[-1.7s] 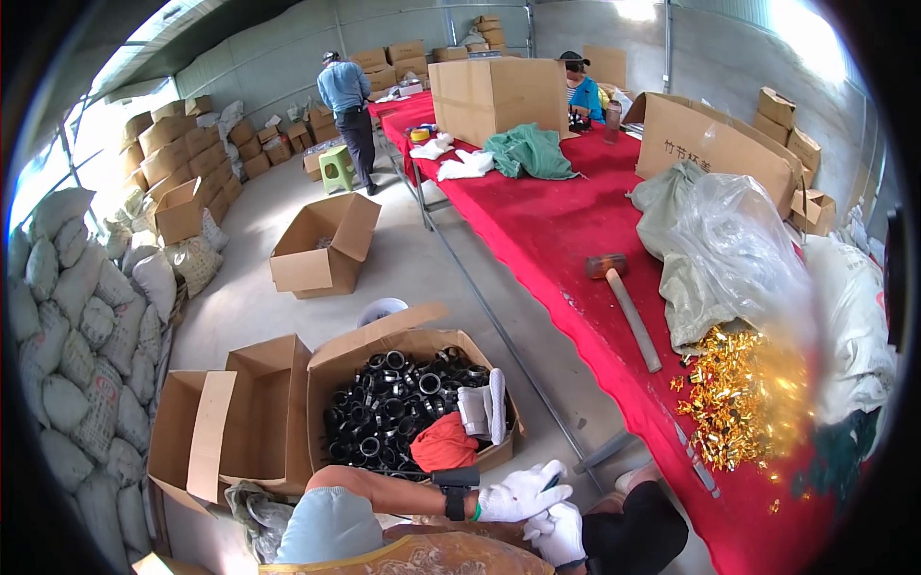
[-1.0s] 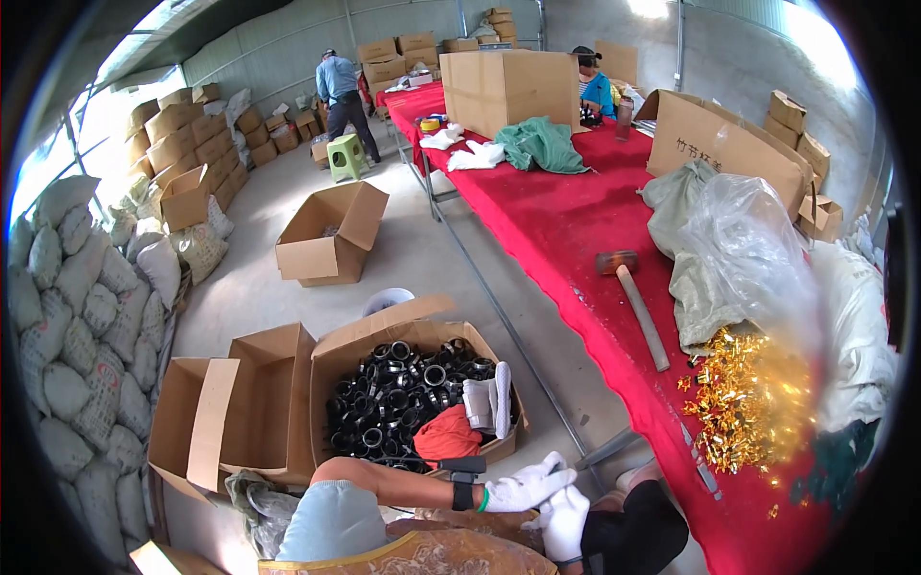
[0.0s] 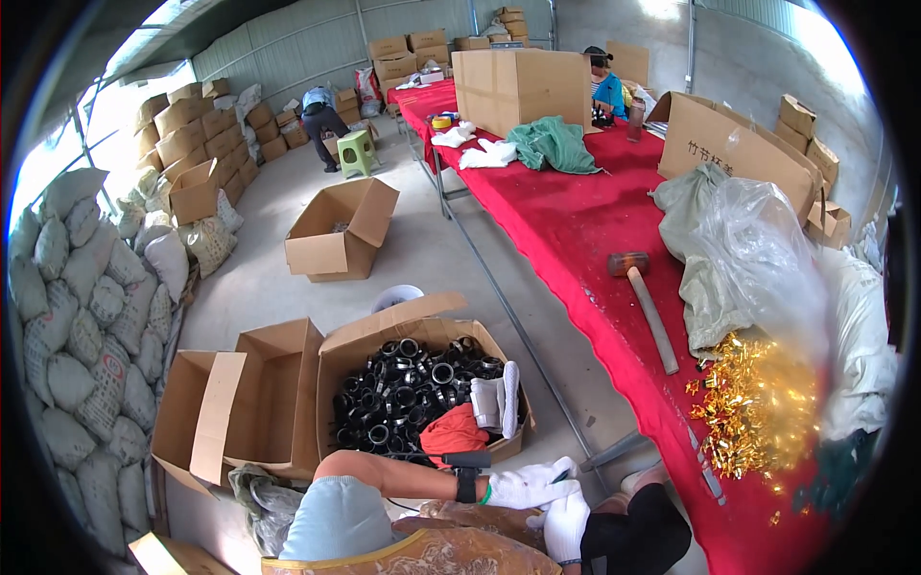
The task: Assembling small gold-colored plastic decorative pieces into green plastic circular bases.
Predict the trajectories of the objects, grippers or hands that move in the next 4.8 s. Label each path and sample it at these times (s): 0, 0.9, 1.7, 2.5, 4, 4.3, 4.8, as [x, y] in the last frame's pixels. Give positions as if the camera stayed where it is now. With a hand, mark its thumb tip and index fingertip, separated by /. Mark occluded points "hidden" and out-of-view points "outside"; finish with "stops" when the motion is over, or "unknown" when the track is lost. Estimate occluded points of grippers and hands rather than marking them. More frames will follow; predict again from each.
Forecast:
left hand: [575, 486]/[570, 475] [575, 466]/[561, 482] [575, 474]/[563, 483] [575, 479]/[571, 489] [572, 472]/[569, 478] [568, 480]/[566, 475] [571, 463]/[567, 486]

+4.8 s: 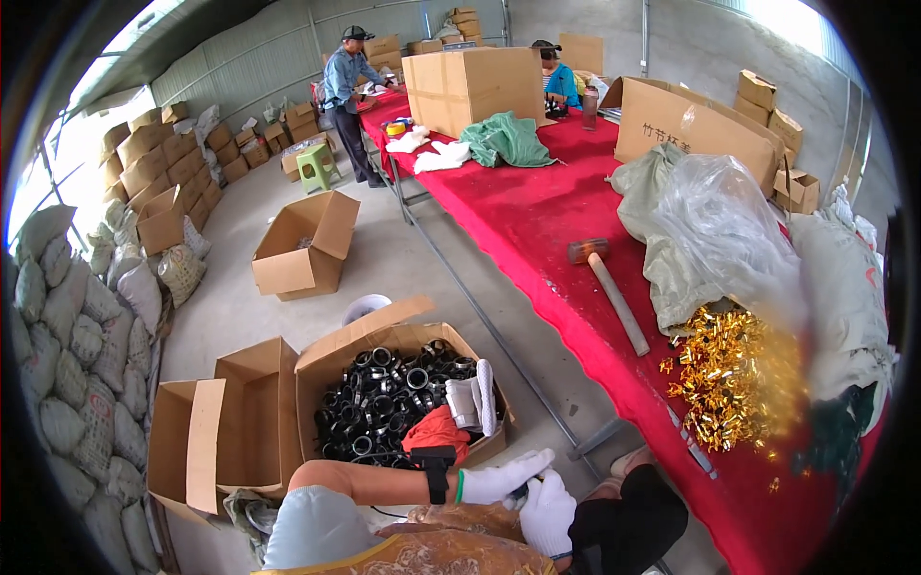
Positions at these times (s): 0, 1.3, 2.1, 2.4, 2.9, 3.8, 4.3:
stack of green plastic discs: hidden [536, 491] [536, 500] [530, 505] [502, 512] [543, 498] [558, 478]
small gold decorative piece: hidden hidden [535, 509] [539, 508] hidden hidden [556, 490]
left hand: [551, 455]/[550, 478] [542, 505]/[560, 482] [545, 517]/[555, 490] [527, 534]/[567, 490] [488, 548]/[531, 503] [561, 466]/[561, 502] [565, 504]/[573, 471]
right hand: [533, 484]/[539, 479] [537, 500]/[529, 503] [547, 498]/[526, 511] [558, 495]/[533, 507] [538, 515]/[524, 527] [533, 517]/[552, 502] [564, 490]/[541, 503]

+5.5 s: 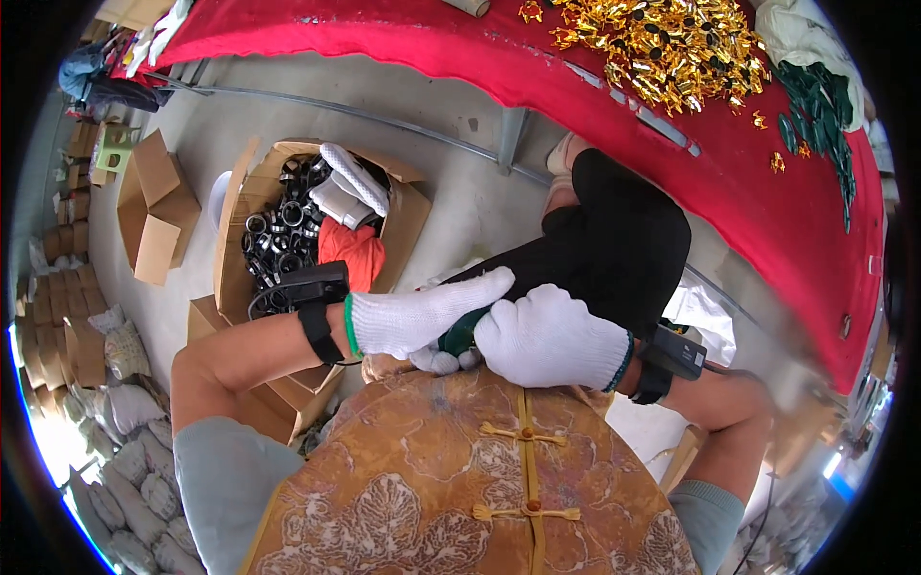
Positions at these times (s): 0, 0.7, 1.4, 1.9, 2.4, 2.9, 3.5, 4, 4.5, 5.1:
stack of green plastic discs: [462, 332] [469, 281] [460, 315] [472, 270] [627, 280] hidden hidden [742, 106] [695, 121] [705, 134]
small gold decorative piece: hidden [479, 307] [479, 300] [494, 274] [704, 342] hidden hidden hidden hidden hidden
green plastic disc base: hidden hidden hidden [480, 273] [698, 332] hidden hidden hidden hidden hidden
few green plastic discs: hidden hidden hidden hidden hidden [826, 131] [795, 138] [770, 123] [782, 162] [775, 130]
left hand: [506, 275]/[494, 342] [471, 293]/[490, 273] [485, 355]/[484, 277] [486, 323]/[492, 236] [637, 239]/[651, 234] unknown
right hand: [504, 352]/[514, 339] [484, 324]/[492, 324] [474, 297]/[469, 323] [515, 270]/[492, 272] [695, 341]/[707, 334] [798, 240]/[815, 238] [805, 118]/[820, 133] [769, 113]/[783, 114] [791, 168]/[797, 158] [766, 141]/[774, 133]

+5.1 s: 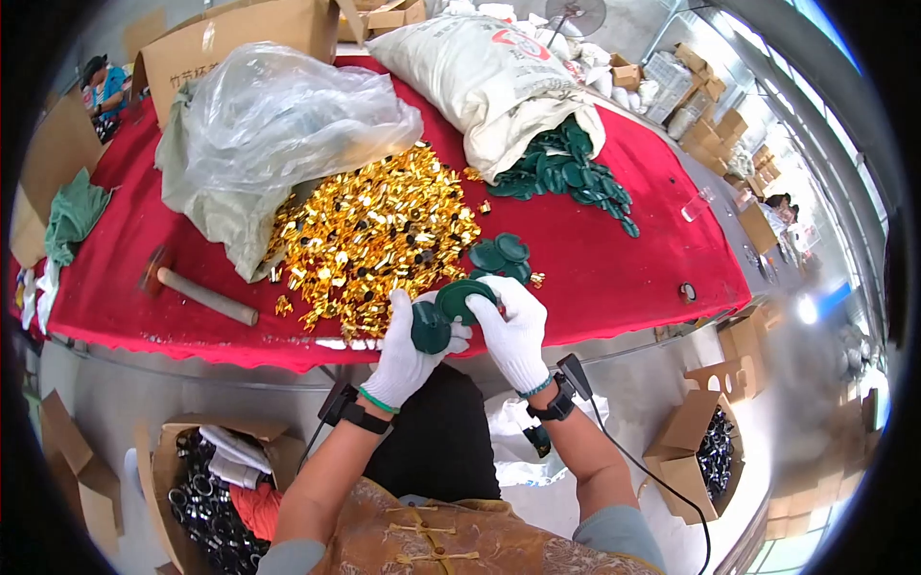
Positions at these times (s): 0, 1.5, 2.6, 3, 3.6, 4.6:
stack of green plastic discs: [429, 328] [411, 371] [408, 371] [407, 371] [384, 407] [372, 430]
small gold decorative piece: [509, 294] [509, 294] [509, 294] [509, 294] hidden [399, 428]
green plastic disc: [508, 250] [511, 242] [505, 236] [411, 362] hidden hidden
left hand: [394, 288]/[453, 297] [400, 339]/[417, 338] [395, 338]/[419, 339] [382, 327]/[421, 329] [381, 391]/[385, 369] [376, 418]/[389, 396]
right hand: [474, 298]/[480, 284] [524, 223]/[529, 210] [507, 225]/[511, 213] [418, 366]/[411, 349] [481, 329]/[478, 309] [405, 421]/[395, 414]

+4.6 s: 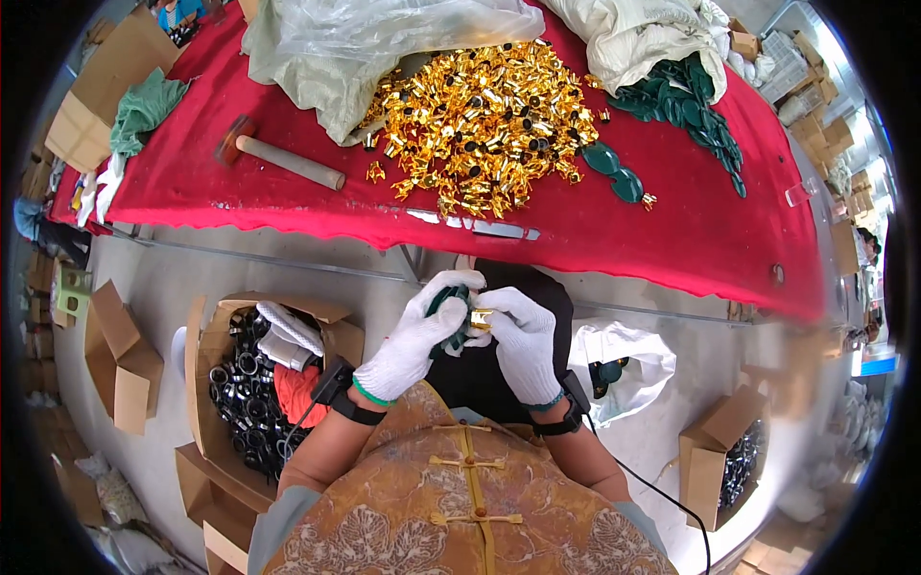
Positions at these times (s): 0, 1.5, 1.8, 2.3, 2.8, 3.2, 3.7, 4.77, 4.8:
stack of green plastic discs: [449, 318] [435, 343] [433, 340] [425, 340] [425, 347] [431, 367] [425, 369] [411, 350] [411, 350]
small gold decorative piece: [481, 319] [453, 351] [453, 350] [448, 367] [461, 354] [466, 369] [451, 374] [448, 363] [442, 365]
left hand: [459, 302]/[476, 284] [413, 301]/[454, 301] [421, 320]/[452, 300] [442, 380]/[443, 310] [455, 415]/[428, 307] [468, 432]/[442, 334] [455, 431]/[433, 339] [424, 386]/[425, 328] [402, 359]/[417, 317]
right hand: [485, 316]/[476, 305] [452, 355]/[462, 319] [453, 356]/[462, 320] [455, 365]/[453, 327] [475, 377]/[482, 326] [458, 380]/[461, 355] [452, 370]/[448, 381] [440, 389]/[449, 359] [437, 390]/[449, 348]

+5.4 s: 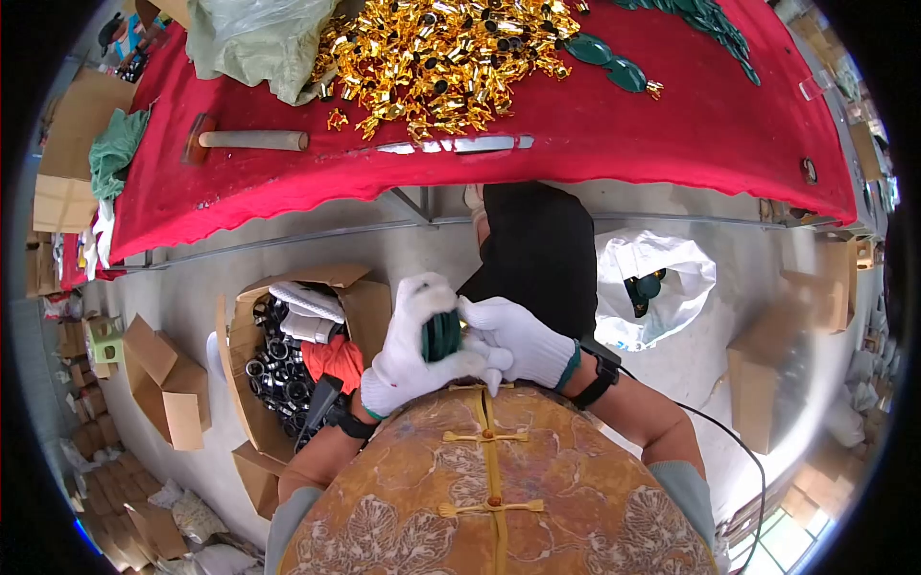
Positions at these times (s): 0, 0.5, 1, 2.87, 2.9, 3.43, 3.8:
stack of green plastic discs: [440, 335] [419, 307] [424, 322] [398, 302] [385, 292] [392, 291] [380, 292]
small gold decorative piece: [463, 326] [453, 327] [443, 327] [422, 312] [422, 312] [417, 306] [414, 303]
left hand: [483, 364]/[464, 306] [450, 313]/[427, 270] [416, 292]/[435, 275] [418, 299]/[399, 265] [410, 290]/[396, 260] [411, 290]/[382, 250] [381, 269]/[388, 251]
right hand: [461, 324]/[469, 330] [440, 334]/[459, 321] [444, 346]/[448, 320] [418, 313]/[427, 304] [419, 305]/[424, 304] [412, 280]/[419, 309] [414, 324]/[409, 285]

